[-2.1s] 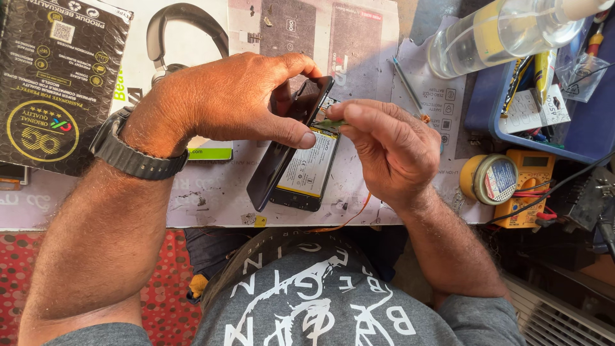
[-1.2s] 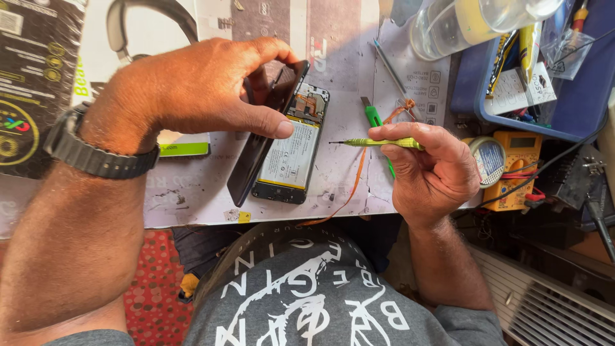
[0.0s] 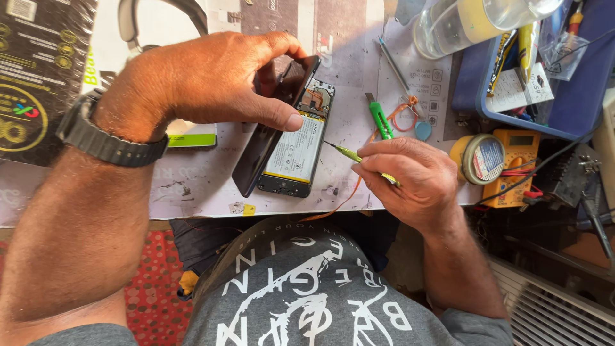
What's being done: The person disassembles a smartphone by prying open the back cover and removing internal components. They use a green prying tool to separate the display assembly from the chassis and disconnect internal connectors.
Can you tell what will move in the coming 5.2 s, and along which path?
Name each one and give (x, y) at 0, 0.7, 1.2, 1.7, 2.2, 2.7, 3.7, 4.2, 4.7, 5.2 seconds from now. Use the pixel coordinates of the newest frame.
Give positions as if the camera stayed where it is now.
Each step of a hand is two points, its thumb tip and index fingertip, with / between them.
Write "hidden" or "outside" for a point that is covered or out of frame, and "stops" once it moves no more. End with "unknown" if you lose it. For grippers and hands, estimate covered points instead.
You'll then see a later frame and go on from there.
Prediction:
yellow-green precision screwdriver: (361, 161) (392, 180) (414, 194) (399, 70) (389, 54) (385, 61) (387, 80) (386, 80) (379, 80) (381, 82)
left hand: (295, 129)/(300, 59) (296, 126)/(302, 51) (296, 123)/(301, 52) (303, 127)/(308, 53) (300, 131)/(294, 62) (301, 135)/(295, 64) (304, 134)/(290, 71) (305, 133)/(293, 70) (308, 133)/(299, 66) (300, 132)/(296, 68)
right hand: (356, 168)/(368, 165) (380, 181)/(359, 139) (398, 176)/(385, 156) (368, 91)/(377, 70) (371, 70)/(425, 21) (368, 76)/(415, 29) (376, 89)/(427, 54) (376, 84)/(423, 51) (370, 87)/(413, 47) (374, 89)/(412, 49)

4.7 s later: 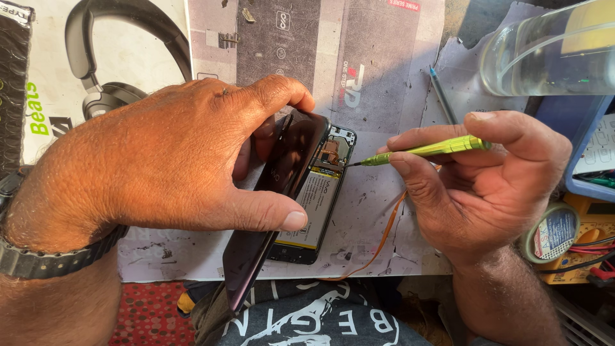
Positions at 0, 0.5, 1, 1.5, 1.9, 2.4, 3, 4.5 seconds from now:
dark glossy phone back cover: (274, 203) (276, 202) (268, 207) (262, 209) (259, 209) (259, 210) (259, 208) (257, 212)
yellow-green precision screwdriver: (423, 152) (426, 159) (415, 185) (352, 226) (334, 210) (342, 187) (342, 187) (289, 224)
left hand: (313, 226)/(311, 107) (301, 226)/(307, 109) (290, 232)/(310, 116) (288, 231)/(312, 116) (284, 235)/(308, 117) (285, 238)/(309, 115) (287, 235)/(308, 112) (281, 238)/(305, 122)
right hand: (408, 155)/(486, 117) (414, 165)/(485, 122) (404, 187)/(475, 144) (343, 238)/(354, 212) (325, 207)/(393, 213) (329, 188)/(388, 183) (325, 188)/(382, 188) (301, 226)/(302, 220)

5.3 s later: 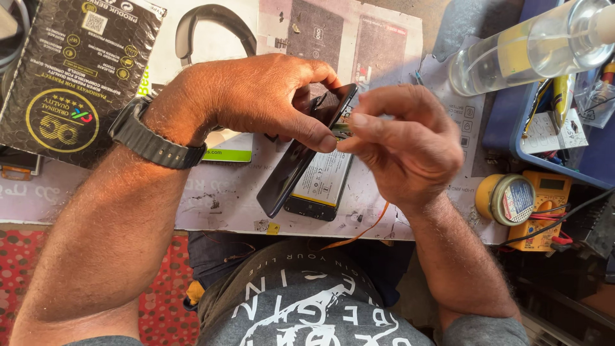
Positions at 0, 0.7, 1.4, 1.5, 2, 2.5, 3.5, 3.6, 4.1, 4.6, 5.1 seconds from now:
yellow-green precision screwdriver: (343, 130) (336, 130) (352, 131) (353, 133) (361, 137) (364, 151) hidden hidden (513, 185) (413, 176) (403, 168)
right hand: (341, 145)/(353, 124) (350, 133)/(352, 119) (347, 135)/(350, 120) (343, 137)/(348, 123) (349, 136)/(353, 124) (336, 145)/(346, 129) (343, 153)/(347, 140) (357, 145)/(362, 129) (360, 144)/(366, 127) (355, 137)/(361, 125) (365, 135)/(373, 126)

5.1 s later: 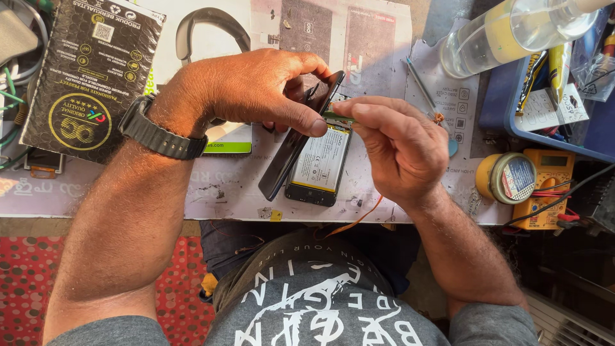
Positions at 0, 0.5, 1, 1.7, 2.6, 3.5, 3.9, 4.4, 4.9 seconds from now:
yellow-green precision screwdriver: (339, 118) (411, 132) (460, 185) hidden hidden (444, 132) stops
green utility knife: hidden (424, 153) (424, 153) (424, 153) (371, 134) (359, 116) (359, 109) (361, 105) (403, 122)
right hand: (352, 120)/(358, 110) (410, 145)/(423, 121) (452, 151)/(476, 141) (428, 125)/(441, 117) (367, 146)/(381, 132) (358, 124)/(365, 108) (363, 114)/(367, 101) (369, 106)/(367, 92) (407, 129)/(414, 115)

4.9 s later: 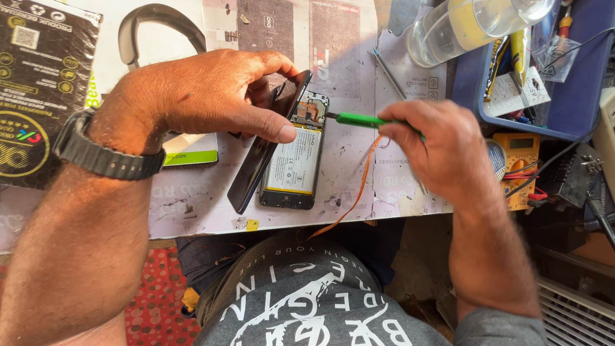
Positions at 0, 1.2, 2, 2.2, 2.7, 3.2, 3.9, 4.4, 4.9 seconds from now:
green utility knife: (373, 122) (371, 149) (358, 156) (367, 152) (364, 154) (359, 156) (352, 146) (350, 145) (320, 151)
right hand: (377, 130)/(384, 115) (371, 156)/(377, 142) (369, 162)/(362, 155) (371, 162)/(370, 149) (367, 165)/(368, 151) (369, 164)/(361, 159) (357, 161)/(360, 142) (360, 157)/(364, 146) (327, 165)/(329, 154)

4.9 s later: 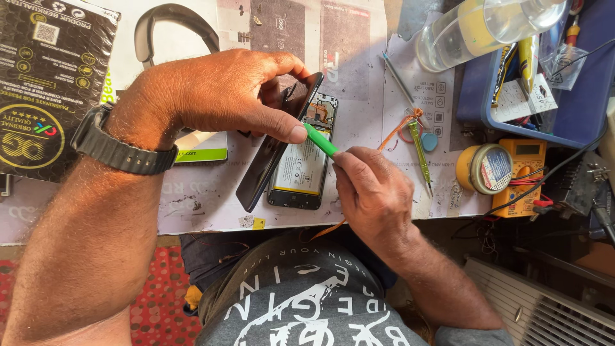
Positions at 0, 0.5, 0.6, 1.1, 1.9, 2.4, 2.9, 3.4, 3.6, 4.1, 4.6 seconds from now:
dark glossy phone back cover: (279, 142) (279, 141) (280, 142) (280, 144) (265, 137) (283, 139) (285, 139) (284, 141) (287, 142) stops
yellow-green precision screwdriver: (421, 157) (421, 157) (421, 157) (421, 157) (421, 157) (421, 157) (451, 141) (419, 118) (389, 79) (375, 60) (371, 55)
green utility knife: (332, 150) (333, 149) (335, 149) (372, 151) (369, 105) (453, 111) (458, 96) stops
left hand: (303, 142)/(306, 83) (308, 139)/(307, 81) (306, 140)/(308, 80) (299, 142)/(309, 79) (296, 147)/(301, 78) (306, 138)/(312, 79) (307, 134)/(315, 78) (310, 137)/(319, 88) (309, 139)/(317, 84) (314, 147)/(319, 85) (315, 146)/(317, 87)
right hand: (336, 164)/(339, 154) (338, 168)/(343, 151) (338, 168)/(343, 151) (377, 164)/(383, 147) (353, 155)/(364, 117) (452, 141)/(465, 115) (434, 161)/(444, 135) (403, 138)/(439, 111) (376, 118)/(429, 95) (381, 115)/(431, 96) (374, 113)/(422, 90)

